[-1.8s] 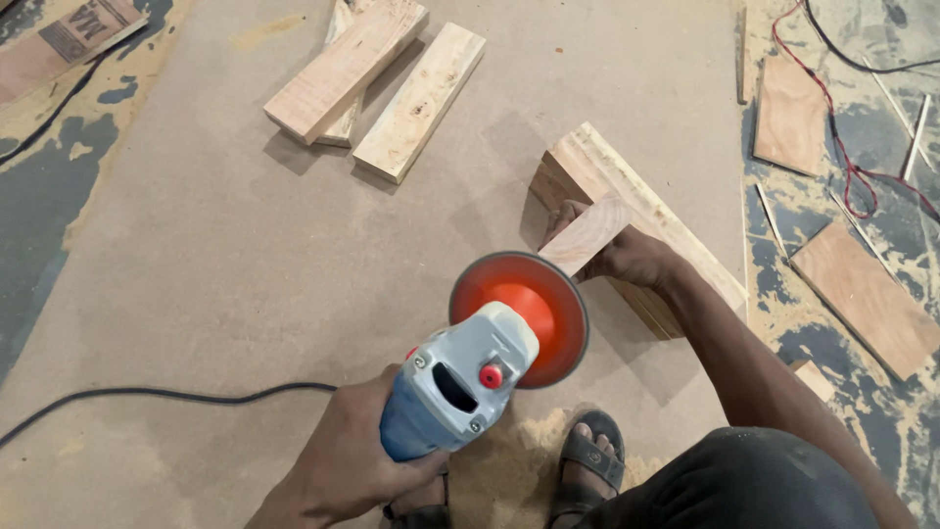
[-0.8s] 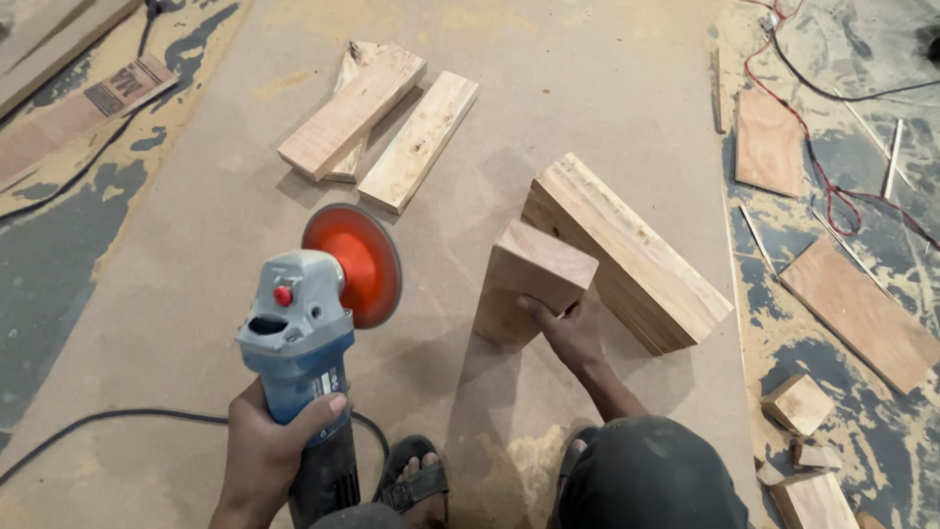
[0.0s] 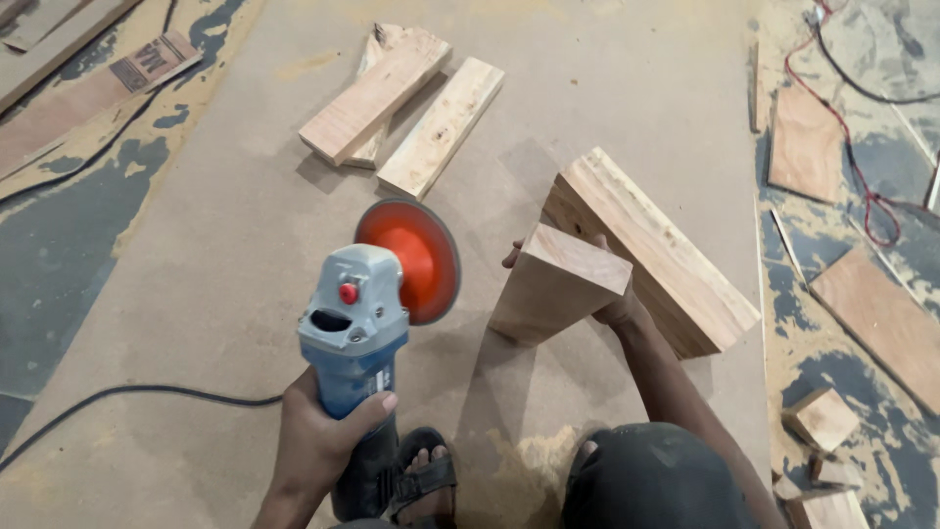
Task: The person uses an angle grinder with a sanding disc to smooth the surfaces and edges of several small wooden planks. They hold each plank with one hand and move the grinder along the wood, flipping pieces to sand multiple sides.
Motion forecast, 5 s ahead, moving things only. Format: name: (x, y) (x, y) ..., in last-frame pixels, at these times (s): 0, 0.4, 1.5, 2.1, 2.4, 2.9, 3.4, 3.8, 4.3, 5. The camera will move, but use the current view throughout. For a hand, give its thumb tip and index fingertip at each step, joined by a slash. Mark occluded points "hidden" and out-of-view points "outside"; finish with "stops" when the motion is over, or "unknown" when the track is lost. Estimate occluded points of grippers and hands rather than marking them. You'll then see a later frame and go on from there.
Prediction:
left hand: (388, 399)/(373, 370) (431, 382)/(411, 345) (457, 396)/(432, 354) (462, 396)/(436, 360) (491, 413)/(467, 366) (431, 381)/(406, 350) (470, 424)/(444, 372) (489, 441)/(463, 383) (496, 450)/(469, 382) (493, 456)/(468, 386)
right hand: (604, 229)/(522, 240) (558, 262)/(547, 244) (543, 276)/(535, 252) (548, 266)/(531, 253) (553, 263)/(531, 254) (563, 249)/(531, 253) (561, 243)/(540, 245) (558, 243)/(529, 250) (555, 250)/(532, 253) (562, 247)/(530, 250)

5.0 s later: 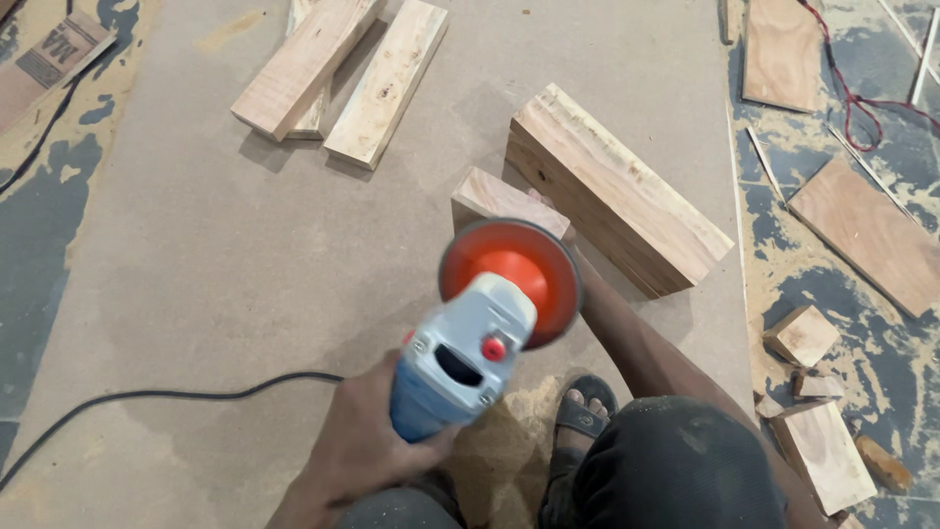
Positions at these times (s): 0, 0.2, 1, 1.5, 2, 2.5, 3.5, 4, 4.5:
left hand: (454, 428)/(427, 357) (378, 360)/(355, 331) (333, 343)/(314, 322) (371, 407)/(345, 379) (400, 389)/(379, 351) (397, 381)/(375, 339) (409, 405)/(389, 349) (409, 402)/(389, 342) (316, 384)/(308, 364)
right hand: (532, 197)/(500, 203) (537, 196)/(503, 203) (544, 210)/(514, 188) (580, 157)/(529, 167) (567, 153)/(522, 147) (564, 155)/(526, 144) (563, 141)/(521, 144) (570, 143)/(528, 135) (515, 224)/(550, 184)

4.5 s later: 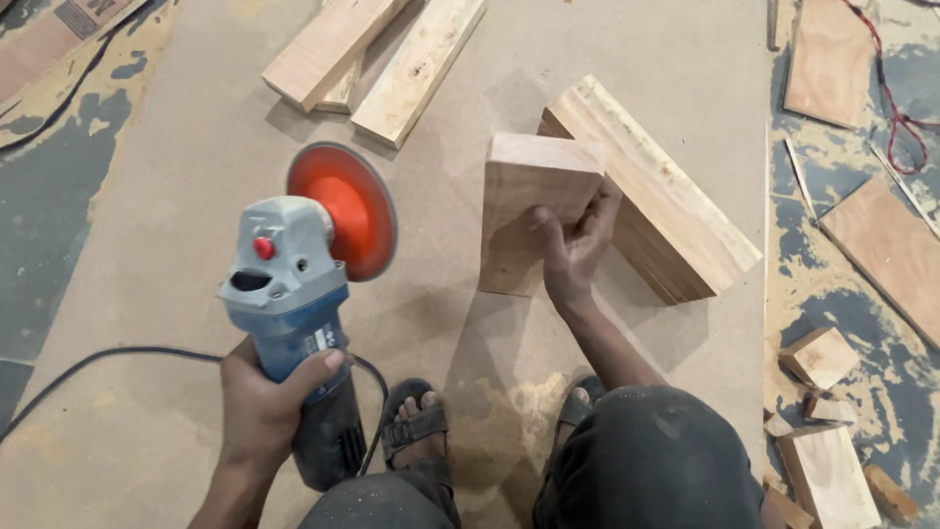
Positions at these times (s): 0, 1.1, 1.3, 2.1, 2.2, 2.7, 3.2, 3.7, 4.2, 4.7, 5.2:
left hand: (333, 354)/(325, 332) (348, 379)/(332, 351) (362, 381)/(344, 353) (413, 330)/(391, 294) (419, 329)/(396, 292) (428, 343)/(408, 302) (435, 349)/(414, 308) (451, 359)/(429, 307) (443, 356)/(419, 308) (399, 327)/(377, 296) (421, 353)/(399, 310)
right hand: (547, 210)/(586, 172) (567, 219)/(544, 206) (540, 230)/(547, 196) (538, 213)/(540, 183) (536, 211)/(535, 188) (531, 221)/(528, 193) (526, 221)/(525, 200) (524, 226)/(522, 198) (522, 217)/(527, 187) (532, 204)/(531, 181) (522, 220)/(523, 195)

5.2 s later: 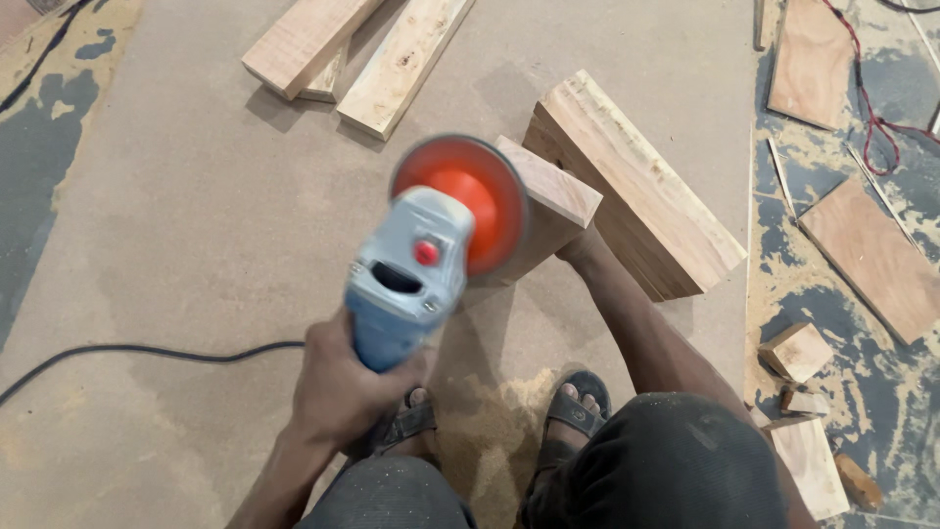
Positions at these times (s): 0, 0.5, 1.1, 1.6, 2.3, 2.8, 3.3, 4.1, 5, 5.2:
pale wooden plank with yellowish edge: (643, 179) (643, 179) (643, 179) (643, 179) (643, 179) (643, 179) (643, 179) (643, 179) (643, 179) (621, 220)
left hand: (422, 356)/(398, 311) (412, 351)/(384, 308) (438, 370)/(410, 318) (438, 376)/(412, 337) (453, 386)/(428, 337) (416, 360)/(391, 325) (475, 404)/(450, 342) (301, 359)/(282, 337) outside outside
right hand: (520, 217)/(520, 192) (520, 218)/(525, 186) (522, 216)/(527, 191) (522, 214)/(525, 193) (520, 217)/(529, 186) (518, 219)/(531, 185) (517, 220)/(525, 190) (573, 228)/(553, 229) (593, 223)/(631, 174) (608, 291)/(638, 237)

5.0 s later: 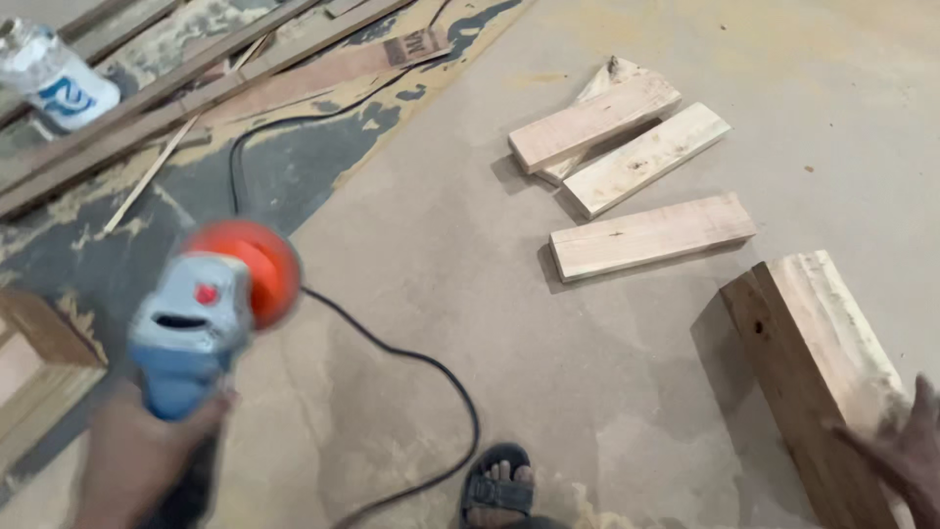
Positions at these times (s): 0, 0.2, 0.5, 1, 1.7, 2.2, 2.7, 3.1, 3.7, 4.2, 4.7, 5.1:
pale wooden plank with yellowish edge: (844, 367) (824, 384) (690, 372) (619, 303) (613, 338) (619, 338) (589, 320) (589, 320) (589, 320) (614, 346) (605, 353) (603, 353)
left hand: (231, 403)/(187, 390) (219, 379)/(175, 369) (235, 389)/(200, 376) (292, 408)/(273, 386) (509, 349)/(489, 339) (568, 389)/(545, 373) (471, 326)/(459, 323) (431, 341)/(422, 337) (467, 357)/(451, 349) (565, 394)/(542, 377) (534, 352)/(516, 350) (591, 402)/(569, 390)
right hand: (778, 372)/(843, 340) (774, 451)/(830, 410) (677, 424)/(692, 367) (624, 363)/(639, 317) (680, 454)/(723, 393) (686, 454)/(732, 399) (695, 526)/(711, 494) outside outside (693, 496)/(731, 436) (684, 468)/(714, 430) (681, 462)/(705, 446)

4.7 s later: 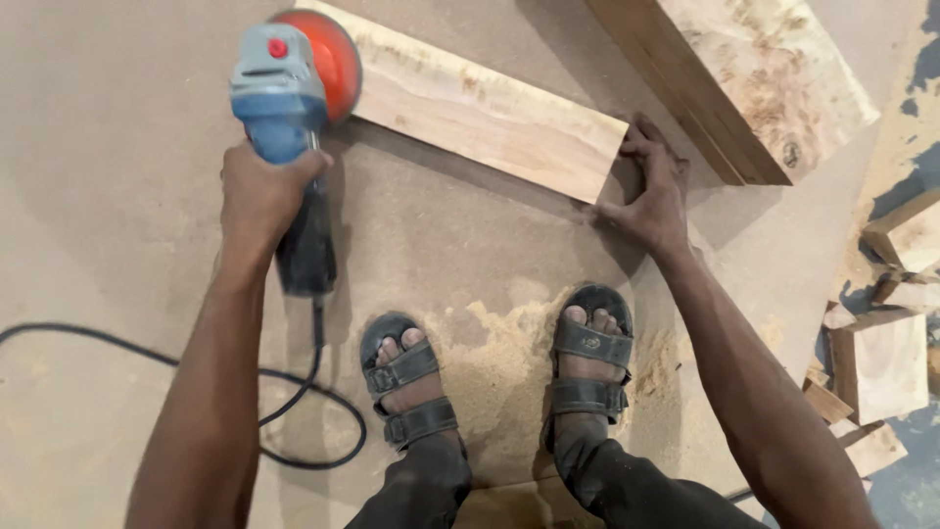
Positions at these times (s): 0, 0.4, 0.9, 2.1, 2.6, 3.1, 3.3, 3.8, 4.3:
pale wooden plank with yellowish edge: (452, 101) (450, 103) (454, 97) (435, 98) (411, 121) (401, 95) (423, 110) (435, 117) (444, 122)
left hand: (333, 158)/(314, 161) (445, 193)/(417, 181) (318, 132)/(301, 136) (426, 204)/(399, 193) (262, 234)/(243, 237) (199, 257)/(184, 258) (247, 247)/(227, 247) (343, 240)/(317, 222) (330, 191)/(309, 176)
right hand: (593, 207)/(628, 146) (589, 201)/(617, 172) (597, 196)/(623, 182) (572, 214)/(609, 189) (513, 294)/(528, 266) (501, 195)/(486, 111) (538, 216)/(546, 132) (570, 220)/(612, 131) (575, 225)/(613, 138)

